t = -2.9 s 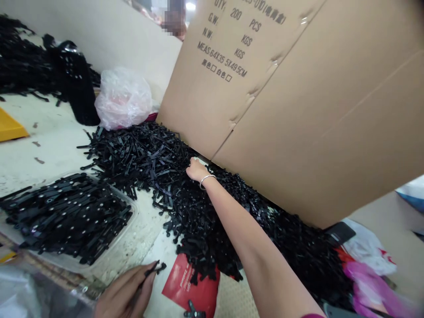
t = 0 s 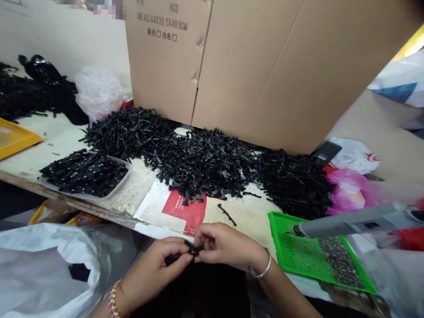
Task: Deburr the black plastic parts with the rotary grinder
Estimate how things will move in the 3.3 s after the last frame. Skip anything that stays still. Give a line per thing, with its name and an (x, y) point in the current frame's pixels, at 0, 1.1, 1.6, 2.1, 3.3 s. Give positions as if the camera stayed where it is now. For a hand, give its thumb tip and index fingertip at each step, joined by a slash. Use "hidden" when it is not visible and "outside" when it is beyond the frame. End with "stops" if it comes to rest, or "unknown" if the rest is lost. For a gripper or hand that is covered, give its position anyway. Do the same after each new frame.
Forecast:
black plastic strip with holes: (191, 252) (207, 243) (215, 266) (217, 270) (214, 253)
X-shaped black plastic connector: (195, 250) (212, 236) (219, 246) (219, 245) (217, 237)
left hand: (192, 256)/(196, 263) (211, 248)/(211, 260) (222, 267)/(223, 284) (224, 268)/(221, 281) (226, 259)/(220, 262)
right hand: (196, 262)/(196, 252) (218, 244)/(208, 234) (221, 244)/(214, 227) (222, 245)/(213, 229) (221, 244)/(216, 226)

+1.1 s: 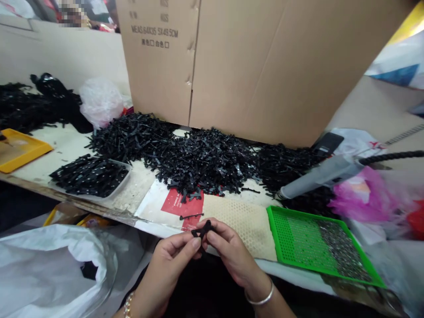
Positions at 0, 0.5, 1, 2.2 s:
black plastic strip with holes: (199, 235) (206, 256) (208, 261) (207, 245)
X-shaped black plastic connector: (205, 229) (212, 238) (212, 238) (210, 230)
left hand: (202, 239)/(203, 251) (211, 256)/(215, 273) (214, 257)/(214, 272) (217, 250)/(214, 255)
right hand: (209, 235)/(201, 228) (212, 235)/(207, 221) (213, 236)/(206, 223) (213, 236)/(209, 220)

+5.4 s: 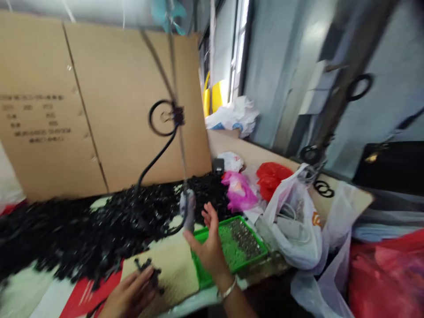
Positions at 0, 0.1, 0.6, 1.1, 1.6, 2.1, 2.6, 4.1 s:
gray corded rotary tool: (189, 210) (188, 203) (215, 211) (221, 220) (220, 221) (220, 221) (221, 218) (192, 214)
black plastic strip with holes: (150, 276) (150, 270) (172, 259) (175, 262) stops
X-shaped black plastic connector: (155, 277) (156, 270) (174, 257) (178, 259) stops
left hand: (156, 267)/(151, 263) (155, 272)/(151, 270) (179, 253)/(170, 260) (183, 256)/(174, 264) stops
right hand: (187, 230)/(208, 205) (178, 227)/(192, 203) (203, 213)/(209, 206) (208, 222)/(210, 222) (207, 224)/(209, 223) (208, 225)/(209, 223) (209, 219)/(212, 216) (180, 216)/(183, 214)

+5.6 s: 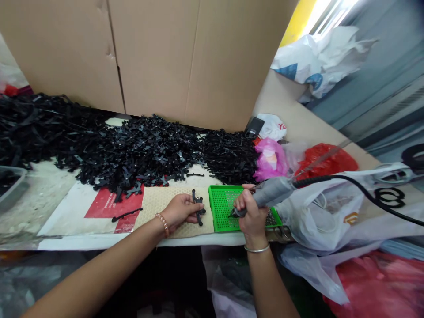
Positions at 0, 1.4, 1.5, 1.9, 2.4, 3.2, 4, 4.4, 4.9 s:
gray corded rotary tool: (266, 194) (269, 192) (254, 187) (246, 185) (247, 185) (229, 184) (274, 200) (268, 199) (265, 198)
right hand: (246, 189)/(246, 187) (248, 184)/(245, 182) (235, 182)/(232, 179) (225, 181)/(224, 179) (224, 182)/(223, 180) (207, 189)/(207, 187) (252, 196)/(251, 193) (247, 195)/(248, 193) (245, 195)/(245, 193)

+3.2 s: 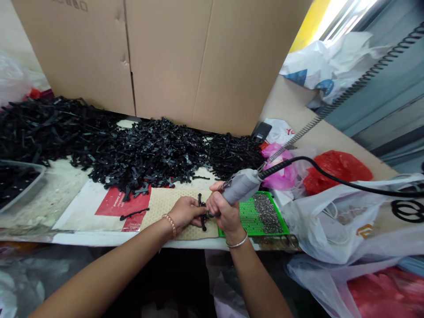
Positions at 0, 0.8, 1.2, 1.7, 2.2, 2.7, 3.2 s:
gray corded rotary tool: (236, 189) (281, 208) (275, 205) (272, 205) (272, 206) (255, 182) (247, 183)
left hand: (215, 207)/(201, 210) (208, 214)/(207, 209) stops
right hand: (213, 193)/(213, 191) (258, 202)/(258, 199) (253, 200)/(254, 198) (251, 201)/(251, 198) (253, 202)/(253, 199) (235, 178)/(233, 175) (228, 177)/(228, 175)

